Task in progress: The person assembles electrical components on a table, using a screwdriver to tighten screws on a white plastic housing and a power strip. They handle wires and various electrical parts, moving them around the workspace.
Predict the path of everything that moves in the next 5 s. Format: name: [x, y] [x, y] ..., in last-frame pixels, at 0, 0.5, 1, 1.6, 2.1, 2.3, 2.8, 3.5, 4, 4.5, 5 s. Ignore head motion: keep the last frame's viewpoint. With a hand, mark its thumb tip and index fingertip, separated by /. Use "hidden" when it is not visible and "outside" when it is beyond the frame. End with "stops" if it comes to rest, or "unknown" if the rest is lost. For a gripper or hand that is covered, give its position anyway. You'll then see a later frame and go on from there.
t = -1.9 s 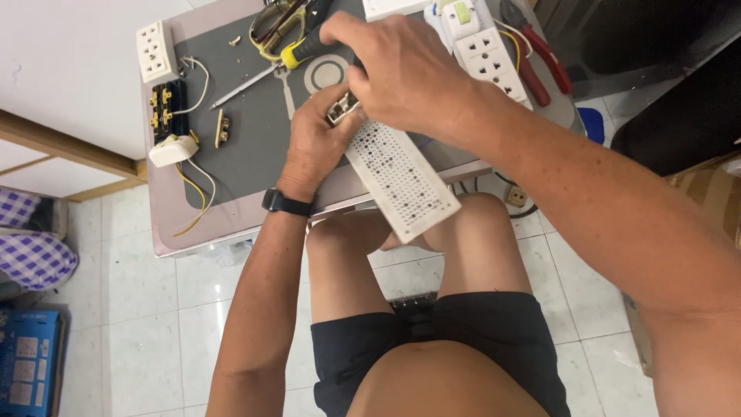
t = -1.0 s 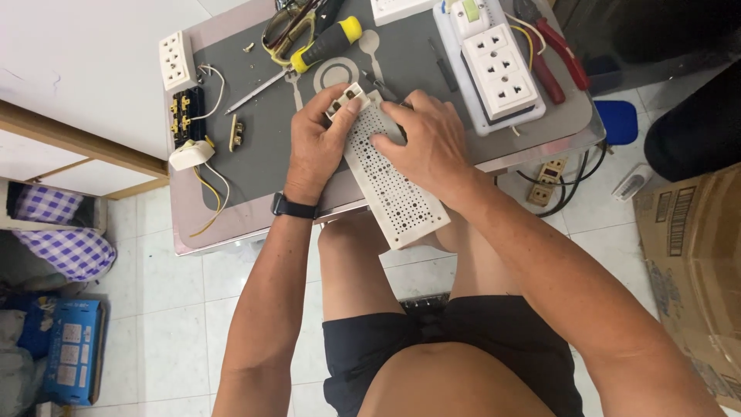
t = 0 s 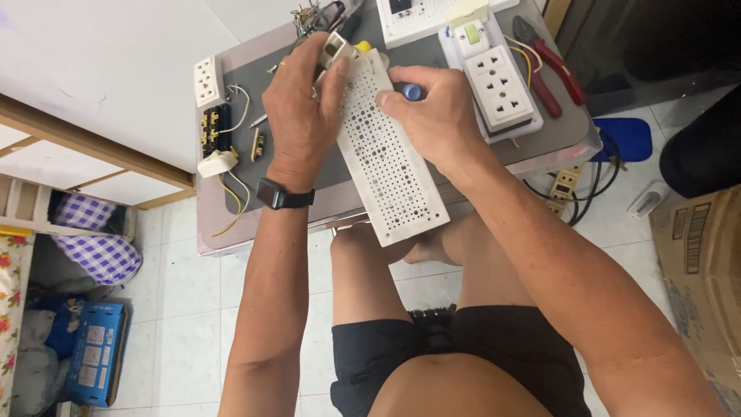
white perforated plastic board: [386, 151] [385, 156] [368, 157] [357, 154] [358, 151] [359, 151] [360, 149] [361, 154] [369, 150] [367, 156] [360, 192]
small white socket with blue and white wires: [333, 52] [275, 38] [178, 17] [185, 65] [201, 107] [208, 117] [210, 103] [214, 74] [242, 92] [233, 114] [233, 114]
blue and black screwdriver: [408, 90] [399, 105] [416, 114] [417, 112] [416, 111] [416, 113] [417, 111] [417, 112] [417, 110] [415, 112] [420, 124]
left hand: [341, 62]/[330, 42] [264, 38]/[275, 32] [164, 10]/[206, 46] [177, 47]/[200, 65] [222, 100]/[195, 108] [227, 112]/[200, 116] [175, 60]/[165, 72] [240, 89]/[221, 56] [226, 87]/[225, 91] [351, 132]/[329, 112] [335, 136]/[316, 106]
right hand: [381, 96]/[388, 73] [381, 110]/[380, 93] [398, 119]/[396, 99] [396, 117]/[399, 98] [396, 116]/[398, 97] [395, 115]/[397, 97] [396, 116]/[399, 96] [396, 118]/[399, 98] [401, 114]/[399, 97] [395, 117]/[396, 96] [406, 123]/[397, 108]

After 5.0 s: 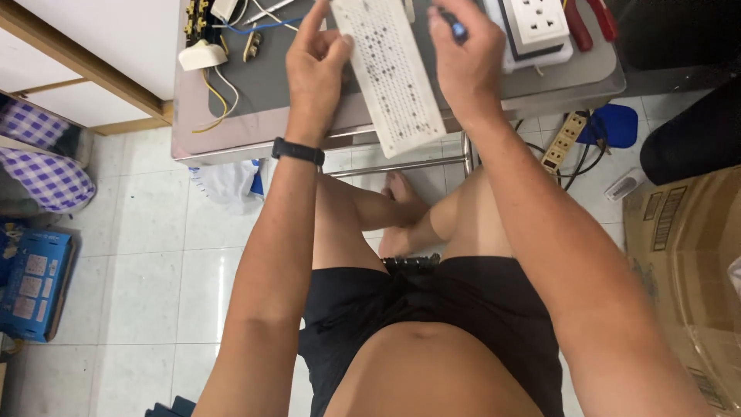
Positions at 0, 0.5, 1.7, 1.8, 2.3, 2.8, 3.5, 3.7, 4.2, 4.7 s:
white perforated plastic board: [387, 67] [372, 73] [228, 17] stops
blue and black screwdriver: [452, 23] [445, 252] [401, 270] [399, 271] [406, 274] [408, 277] [413, 272] [414, 267] [444, 252] [592, 88]
white power strip board with green switch: [533, 14] [533, 14] [533, 14] [533, 14] [528, 7] outside outside outside [417, 52] [402, 47]
left hand: [346, 40]/outside [335, 33]/[328, 5] outside outside outside outside outside outside [419, 91]/[393, 8] [400, 138]/[385, 38]
right hand: [436, 19]/[429, 0] [444, 256]/[440, 245] [409, 238]/[403, 258] [405, 241]/[401, 260] [410, 242]/[404, 263] [408, 247]/[404, 269] [424, 234]/[413, 256] [430, 231]/[419, 252] [468, 216]/[451, 235] [669, 37]/[586, 68]

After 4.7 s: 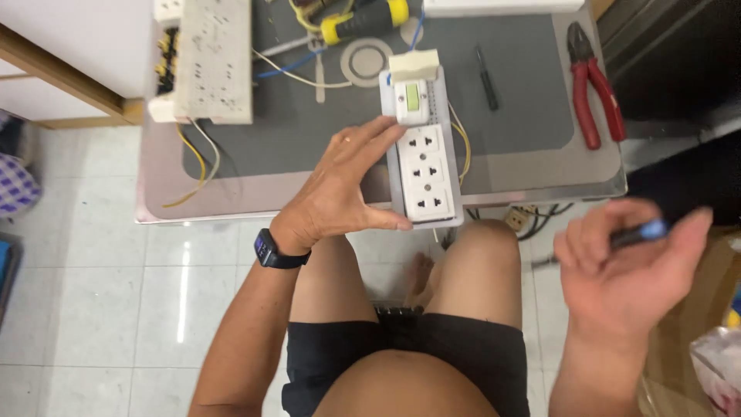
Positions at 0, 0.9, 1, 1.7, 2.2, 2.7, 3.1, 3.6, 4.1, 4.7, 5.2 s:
blue and black screwdriver: [619, 239] [468, 110] [459, 108] hidden hidden [432, 120] [429, 129] [425, 140] hidden hidden hidden
left hand: [408, 231]/[400, 128] [419, 237]/[401, 126] [419, 236]/[403, 129] [444, 229]/[420, 135] [440, 222]/[414, 127] [458, 214]/[417, 124] [449, 213]/[417, 136] [452, 216]/[413, 129] [453, 213]/[425, 132] [443, 202]/[422, 137] [455, 211]/[424, 130]
right hand: [706, 215]/[615, 215] [526, 54]/[456, 103] [501, 54]/[445, 101] [452, 25]/[421, 75] [460, 31]/[427, 54] [448, 16]/[413, 46] [366, 64]/[340, 89] [412, 31]/[386, 59] [404, 35]/[369, 51] [386, 44]/[378, 45] [435, 93]/[423, 110]

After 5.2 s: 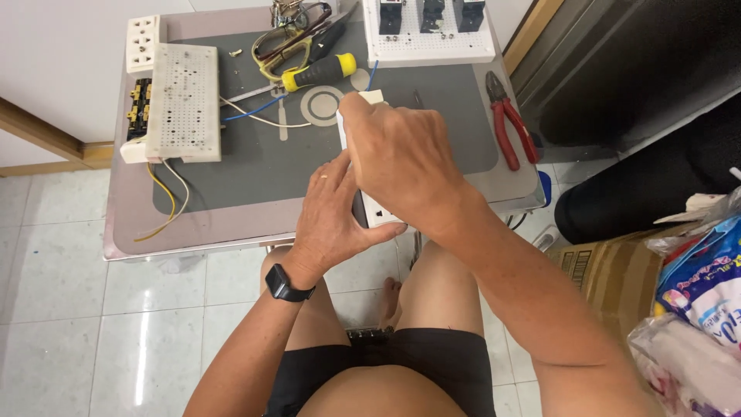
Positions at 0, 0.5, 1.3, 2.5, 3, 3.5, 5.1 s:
blue and black screwdriver: hidden hidden [374, 172] hidden [378, 157] [377, 161] [373, 166]
right hand: [377, 126]/[369, 139] [368, 129]/[349, 99] [368, 121]/[353, 111] [380, 120]/[368, 108] [374, 113]/[362, 102] [383, 124]/[357, 102] [379, 124]/[347, 107]

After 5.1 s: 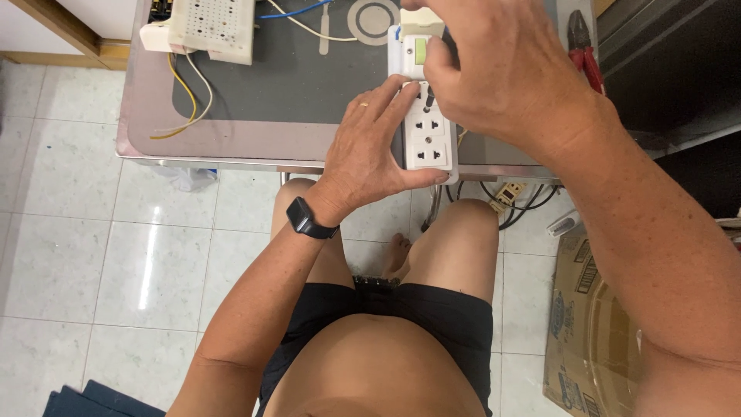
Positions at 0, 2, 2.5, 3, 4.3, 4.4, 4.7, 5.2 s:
blue and black screwdriver: [432, 93] [432, 90] [436, 78] hidden [472, 112] [471, 111] [470, 109] [421, 121]
right hand: [452, 39]/[418, 10] [446, 39]/[418, 14] [462, 40]/[463, 35] unknown

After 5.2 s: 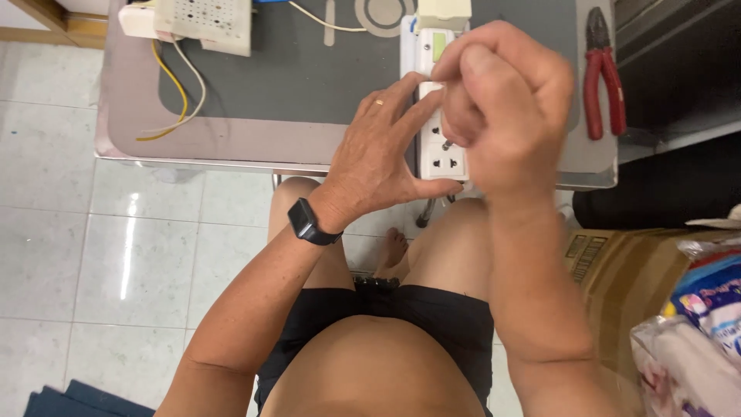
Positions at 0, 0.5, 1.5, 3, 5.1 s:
blue and black screwdriver: [452, 139] [473, 114] [477, 139] [479, 145] [495, 129]
left hand: [463, 186]/[444, 91] [458, 171]/[447, 118] [460, 184]/[442, 95] [459, 191]/[445, 94] [425, 253]/[410, 264]
right hand: [474, 69]/[440, 89] [427, 97]/[391, 107] [494, 101]/[470, 66] [484, 104]/[461, 75] [494, 94]/[508, 56]

